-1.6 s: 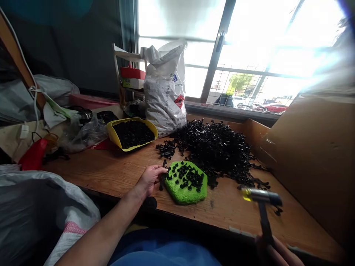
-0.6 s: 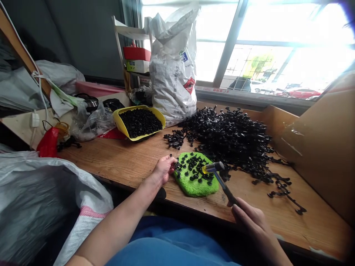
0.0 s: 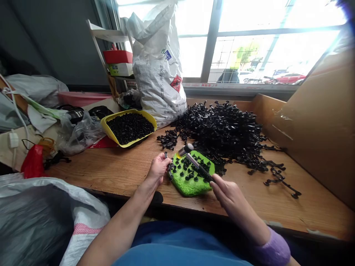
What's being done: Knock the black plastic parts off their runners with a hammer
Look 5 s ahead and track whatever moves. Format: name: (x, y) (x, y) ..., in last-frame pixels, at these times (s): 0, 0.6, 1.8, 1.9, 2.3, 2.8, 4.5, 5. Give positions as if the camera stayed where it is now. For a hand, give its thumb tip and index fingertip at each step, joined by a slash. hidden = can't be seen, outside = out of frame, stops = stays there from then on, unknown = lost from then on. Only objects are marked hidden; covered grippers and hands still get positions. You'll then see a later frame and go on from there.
hammer with yellow tip: (200, 168) (199, 168) (212, 175) (211, 175) (207, 173) (205, 164) hidden hidden
black plastic runner: (168, 166) (168, 166) (175, 167) (176, 168) (175, 169) (174, 167) hidden hidden
left hand: (173, 160)/(168, 160) (173, 161)/(168, 161) (182, 163)/(180, 165) stops
right hand: (209, 184)/(211, 191) (210, 181)/(212, 189) (225, 187)/(216, 197) (225, 188)/(214, 193) (222, 187)/(214, 183) (217, 179)/(214, 183) unknown

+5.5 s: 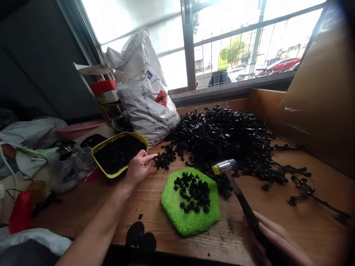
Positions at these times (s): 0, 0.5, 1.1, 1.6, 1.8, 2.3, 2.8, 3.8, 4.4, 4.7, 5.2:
hammer with yellow tip: hidden (238, 200) (236, 196) (236, 197) (236, 198) (228, 201) (216, 198) (197, 192) (205, 190) (206, 190) (202, 186)
black plastic runner: (157, 157) (156, 198) (165, 184) (164, 184) (165, 185) (165, 185) (163, 186) (163, 186) (164, 185) stops
left hand: (154, 159)/(157, 153) (154, 199)/(162, 192) (168, 182)/(165, 179) (171, 182)/(167, 178) (171, 183)/(168, 179) (171, 182)/(168, 180) (170, 182)/(168, 180) (171, 183)/(166, 179) (168, 180)/(168, 181) (169, 180)/(168, 182) (171, 179)/(169, 182)

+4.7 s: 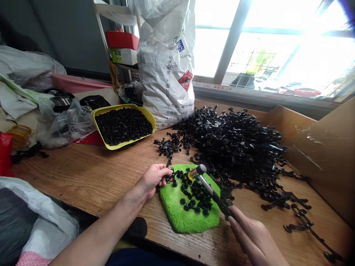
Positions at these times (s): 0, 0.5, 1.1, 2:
hammer with yellow tip: (214, 195) (211, 189) (204, 181) (202, 180)
right hand: (230, 219)/(225, 223) (226, 210)/(220, 208) (221, 200)/(222, 208) (222, 194)/(223, 202)

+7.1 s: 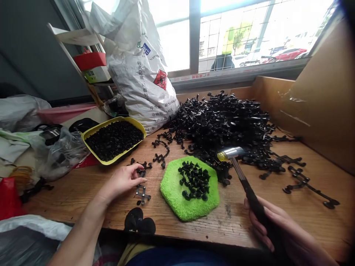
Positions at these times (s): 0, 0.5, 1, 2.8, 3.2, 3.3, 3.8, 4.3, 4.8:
hammer with yellow tip: (245, 184) (245, 183) (245, 183) (243, 183) (243, 183) (244, 183) (242, 183) (219, 195) (194, 199)
black plastic runner: (142, 189) (139, 187) (139, 187) (146, 190) (159, 185) (161, 185) (161, 185) (158, 188) (155, 186)
left hand: (145, 178)/(144, 169) (186, 199)/(193, 196) (174, 192)/(180, 178) (149, 197)/(150, 197) (168, 181)/(164, 178) (168, 181)/(164, 179) (169, 182)/(164, 180) (170, 181)/(161, 182) (168, 181)/(159, 182)
right hand: (261, 205)/(249, 209) (259, 205)/(248, 209) (263, 207)/(247, 208) (252, 201)/(247, 212) (258, 202)/(248, 211) (258, 202)/(248, 213) (253, 201)/(246, 209) (238, 217)/(229, 207) (220, 220)/(214, 220)

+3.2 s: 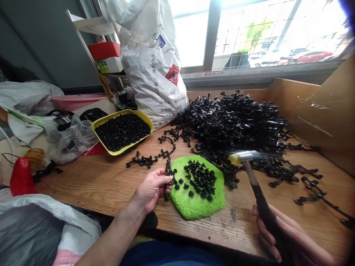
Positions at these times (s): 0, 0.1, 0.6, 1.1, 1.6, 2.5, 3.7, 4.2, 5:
hammer with yellow tip: (256, 188) (257, 188) (254, 189) (228, 197) (201, 198) (219, 197) hidden hidden (244, 191)
black plastic runner: (168, 147) (168, 147) (168, 147) (168, 147) (168, 147) (168, 147) (168, 147) (168, 147) (166, 168)
left hand: (175, 177)/(170, 174) (175, 177)/(171, 175) (176, 178)/(171, 176) (178, 178)/(168, 177) (175, 177)/(166, 177) (177, 180)/(177, 178) unknown
right hand: (272, 211)/(258, 218) (273, 211)/(258, 220) (265, 209)/(255, 216) (248, 223)/(238, 211) (228, 223)/(221, 222) (239, 223)/(235, 228) unknown

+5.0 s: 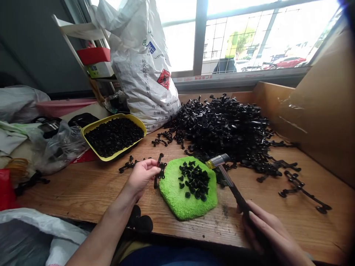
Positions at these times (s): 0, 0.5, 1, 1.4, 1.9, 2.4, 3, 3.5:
hammer with yellow tip: (233, 188) (227, 193) (224, 208) (227, 205) (217, 208) (227, 198) (243, 219) (217, 211)
black plastic runner: (159, 171) (166, 192) (178, 192) (183, 194) (181, 192) (180, 193) (173, 202) (169, 212)
left hand: (162, 169)/(162, 167) (169, 186)/(168, 184) (180, 184)/(175, 181) (184, 184)/(178, 180) (184, 183)/(175, 181) (183, 182)/(173, 182) (174, 192)/(171, 189) (171, 199)/(170, 197)
right hand: (248, 210)/(242, 217) (244, 217)/(234, 214) (248, 237)/(236, 226) (250, 232)/(235, 221) (251, 236)/(236, 224) (253, 230)/(243, 227) (278, 259)/(265, 247) (244, 240)/(238, 240)

